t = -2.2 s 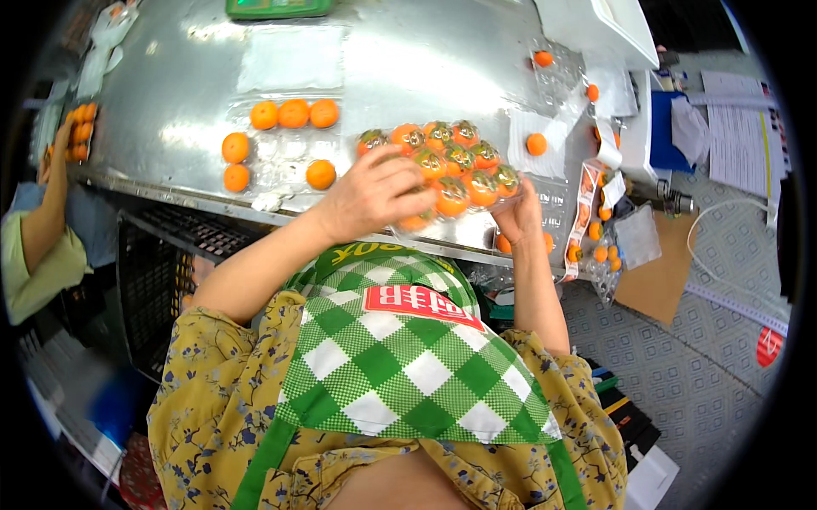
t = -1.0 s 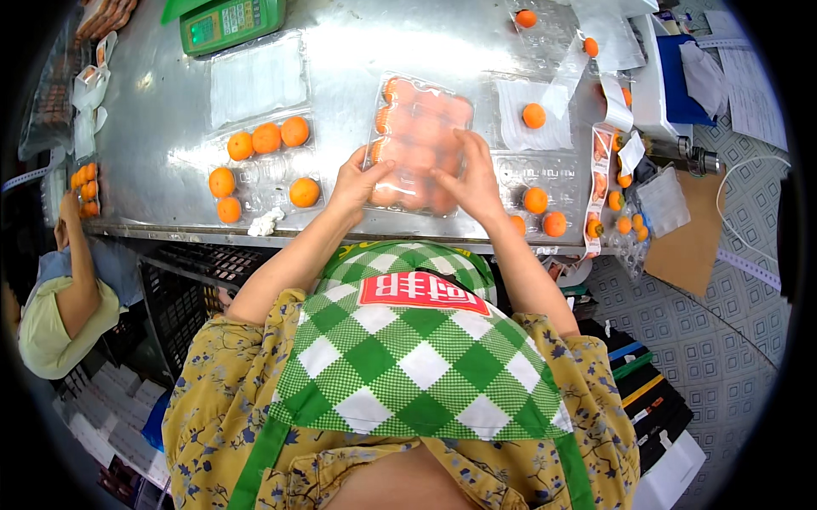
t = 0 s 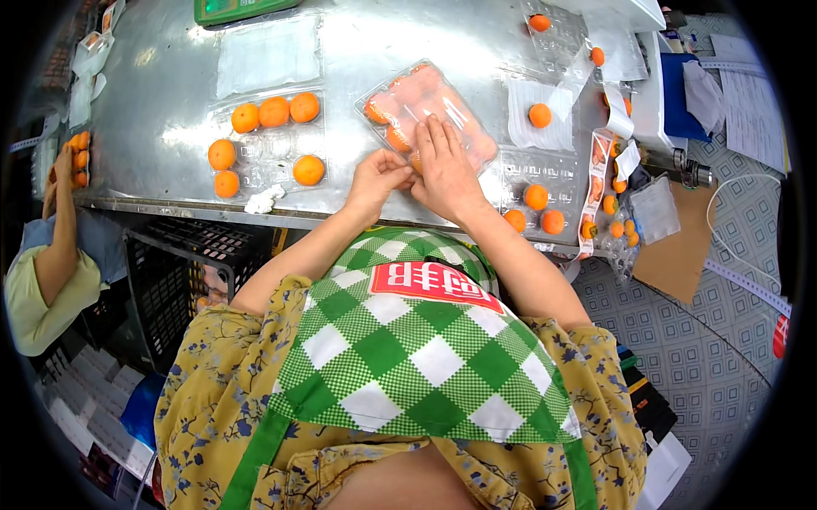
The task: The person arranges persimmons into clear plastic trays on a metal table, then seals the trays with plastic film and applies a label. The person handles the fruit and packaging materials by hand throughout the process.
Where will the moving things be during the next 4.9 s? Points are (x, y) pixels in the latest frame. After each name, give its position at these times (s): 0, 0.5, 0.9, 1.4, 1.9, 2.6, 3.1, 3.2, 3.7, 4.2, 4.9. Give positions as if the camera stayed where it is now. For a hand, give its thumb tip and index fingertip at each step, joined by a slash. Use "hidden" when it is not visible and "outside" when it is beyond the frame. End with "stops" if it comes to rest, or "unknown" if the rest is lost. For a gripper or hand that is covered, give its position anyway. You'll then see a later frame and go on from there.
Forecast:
clear plastic clamshell tray: (426, 127) (435, 120) (416, 130) (426, 107) (422, 121) (421, 125) (423, 117) stops
small orange persimmon: hidden hidden (442, 120) (442, 120) (442, 120) (439, 123) (440, 75) (439, 75) (444, 67) stops
reddish-orange persimmon: hidden hidden (387, 100) (387, 100) (387, 100) (387, 100) (387, 100) (387, 100) (384, 106) (403, 104) (435, 134)
left hand: (407, 168)/(403, 165) (419, 161)/(415, 161) (406, 196)/(405, 200) (363, 167)/(355, 141) (370, 169)/(355, 137) (401, 87)/(400, 81) (394, 78)/(396, 72) (383, 95)/(385, 81) (378, 128)/(375, 104) (398, 112)/(393, 105) (425, 169)/(411, 122)
right hand: (419, 176)/(424, 126) (424, 161)/(421, 117) (479, 88)/(449, 60) (475, 34)/(476, 12) (423, 77)/(417, 48) (446, 141)/(437, 113) (435, 88)/(448, 64) (433, 91)/(448, 66) (438, 122)/(451, 89) (415, 150)/(425, 106) (428, 148)/(417, 129)

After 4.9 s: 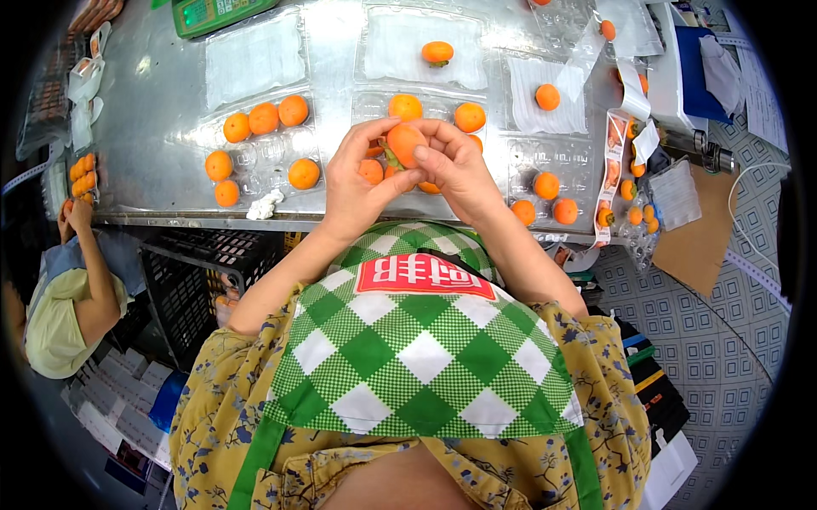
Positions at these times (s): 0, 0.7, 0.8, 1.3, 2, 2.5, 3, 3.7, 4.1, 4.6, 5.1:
reddish-orange persimmon: (405, 144) (397, 165) (404, 167) (423, 170) (530, 154) stops
orange persimmon: (468, 117) (468, 117) (468, 117) (468, 117) (468, 117) (468, 117) (469, 117) (414, 159) (415, 162) (400, 172) (526, 143)
left hand: (416, 169)/(397, 120) (367, 143)/(418, 152) (371, 144)/(423, 155) (407, 180)/(412, 158) (401, 184)/(407, 169) (389, 182)/(394, 169) (386, 183)/(392, 170) (423, 187)/(408, 129) (425, 191)/(411, 133) (360, 139)/(422, 156) (370, 155)/(403, 171)
right hand: (416, 148)/(407, 126) (406, 190)/(408, 130) (404, 200)/(399, 142) (405, 193)/(422, 144) (524, 170)/(535, 144) (521, 164)/(527, 135) (464, 125)/(476, 102) (427, 151)/(410, 162) (415, 167)/(405, 169) (426, 196)/(432, 141) (515, 159)/(533, 128)

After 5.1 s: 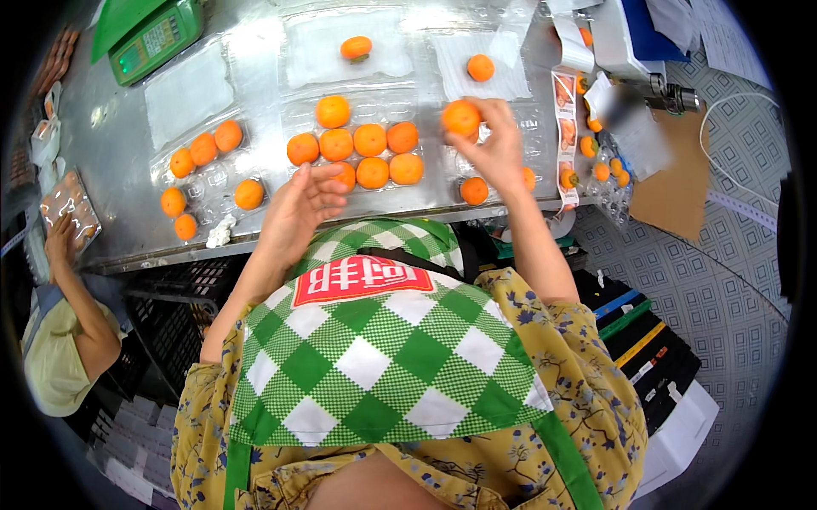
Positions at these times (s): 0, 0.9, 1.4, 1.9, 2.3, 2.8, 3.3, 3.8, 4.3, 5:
orange persimmon: (461, 119) (491, 130) stops
orange persimmon: (402, 138) (402, 138) (402, 138) (368, 164) (338, 175) (349, 171) (455, 162) (469, 162) stops
left hand: (301, 164)/(338, 172) (305, 171)/(330, 171) (310, 171)/(330, 172) (367, 195)/(351, 136) (304, 163)/(351, 154) (315, 159)/(364, 152) (338, 179)/(353, 169) (326, 181)/(339, 171) (323, 181)/(336, 170) (299, 174)/(310, 165)
right hand: (452, 138)/(465, 102) (412, 151)/(409, 122) (403, 146)/(407, 122) (392, 136)/(358, 146) (361, 176)/(353, 138) (343, 201)/(342, 145) (448, 178)/(463, 146) (463, 174)/(480, 148) (412, 187)/(407, 149) (379, 186)/(367, 164)

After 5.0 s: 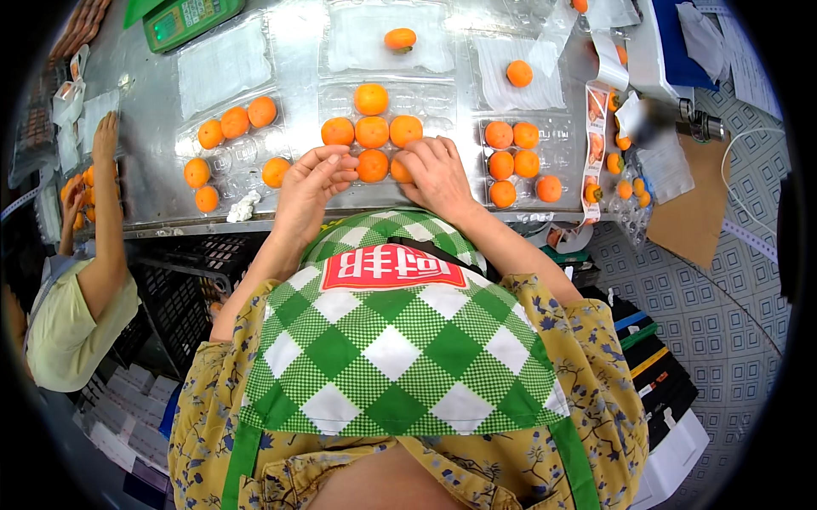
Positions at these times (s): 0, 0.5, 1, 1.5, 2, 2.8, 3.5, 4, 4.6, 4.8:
orange persimmon: (403, 167) (391, 171) (381, 170) (378, 170) (347, 168) (341, 168) (354, 184) (314, 185) (309, 191) (321, 189)
deep orange persimmon: (337, 133) (337, 133) (337, 133) (337, 133) (337, 133) (337, 133) (337, 133) (336, 133) (361, 154) (353, 162)
left hand: (333, 157)/(345, 149) (394, 199)/(387, 140) (393, 197)/(376, 148) (392, 191)/(376, 149) (321, 142)/(368, 156) (360, 188)/(344, 142) (368, 201)/(354, 150) (329, 202)/(324, 161) (347, 189)/(332, 149) (361, 191)/(341, 138)
right hand: (410, 178)/(401, 155) (407, 137)/(387, 161) (392, 180)/(385, 153) (400, 169)/(389, 153) (402, 150)/(407, 143) (365, 185)/(341, 145) (362, 169)/(361, 151) (343, 146)/(342, 114) (373, 121)/(348, 150) (356, 147)/(354, 148)

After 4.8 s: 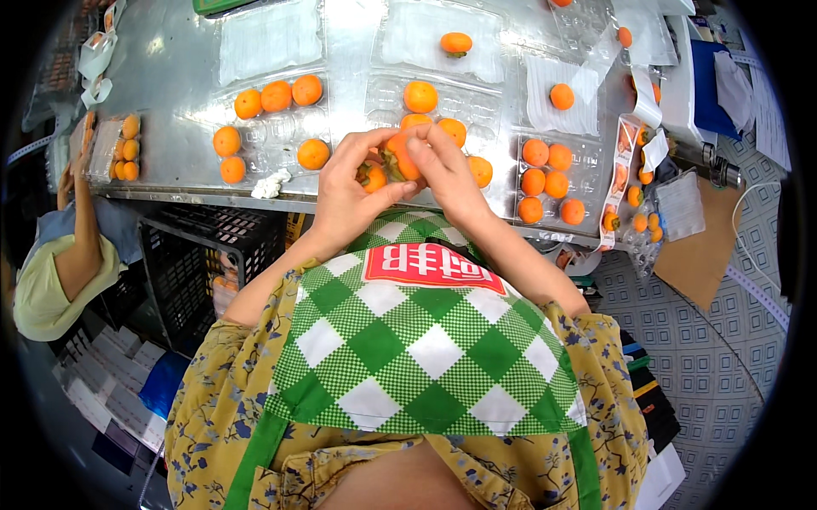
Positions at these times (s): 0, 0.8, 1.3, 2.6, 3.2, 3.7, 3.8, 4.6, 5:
orange persimmon: (370, 177) (372, 177) (389, 199) (350, 192) (384, 163) (390, 151) (394, 145) (371, 130) (379, 132)
deep orange persimmon: (403, 156) (407, 158) (415, 155) (373, 151) (452, 119) (590, 26) (584, 25) (575, 23) (573, 15)
left hand: (404, 186)/(393, 130) (401, 190)/(397, 132) (405, 175)/(411, 141) (374, 164)/(374, 133) (372, 178)/(385, 144) (372, 169)/(379, 141) (376, 164)/(383, 138) (356, 144)/(381, 120) (347, 131)/(390, 132)
right hand: (408, 142)/(402, 142) (419, 185)/(415, 128) (419, 179)/(422, 125) (396, 172)/(383, 129) (444, 146)/(451, 100) (576, 35)/(590, 27) (571, 34)/(587, 31) (569, 27)/(589, 34) (550, 28)/(568, 18)

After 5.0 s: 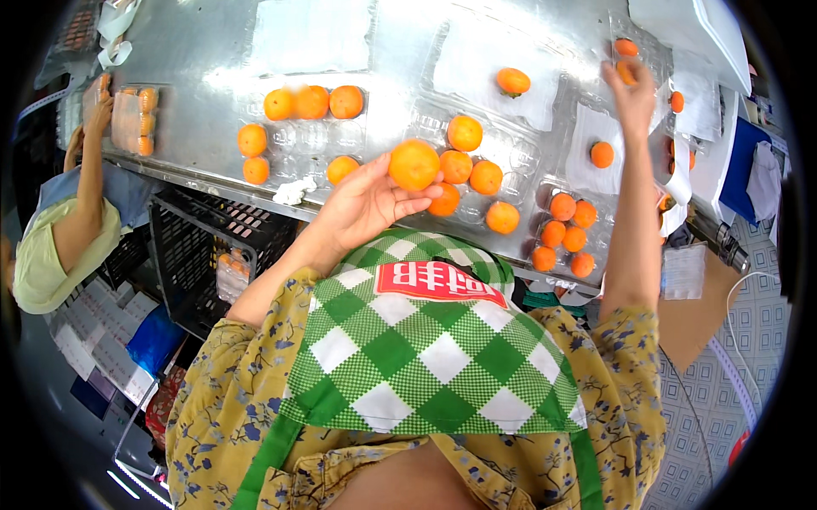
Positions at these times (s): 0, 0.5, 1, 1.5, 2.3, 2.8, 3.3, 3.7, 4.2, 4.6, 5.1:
orange persimmon: (414, 164) (450, 185) (452, 194) (571, 227) (546, 238) stops
yellow-orange persimmon: (502, 217) (502, 217) (502, 217) (502, 217) (502, 217) (486, 199) (487, 215) (493, 214) (592, 219) (588, 222) (579, 218)
left hand: (382, 150)/(423, 154) (402, 166)/(429, 181) (436, 192)/(448, 180) (418, 187)/(428, 186) (402, 184)/(398, 161) (398, 189)/(395, 167) (472, 217)/(484, 188) (463, 173)/(485, 210) (422, 163)/(437, 175) (395, 163)/(397, 155) (382, 172)/(379, 152)
right hand: (601, 70)/(621, 62) (442, 217)/(446, 159) (430, 212)/(461, 175) (557, 237)/(580, 217) (519, 241)/(538, 219) (475, 209)/(485, 172) (496, 200)/(475, 204) (489, 231)/(502, 185) (600, 223)/(583, 200) (581, 233)/(596, 210) (574, 229)/(590, 207)

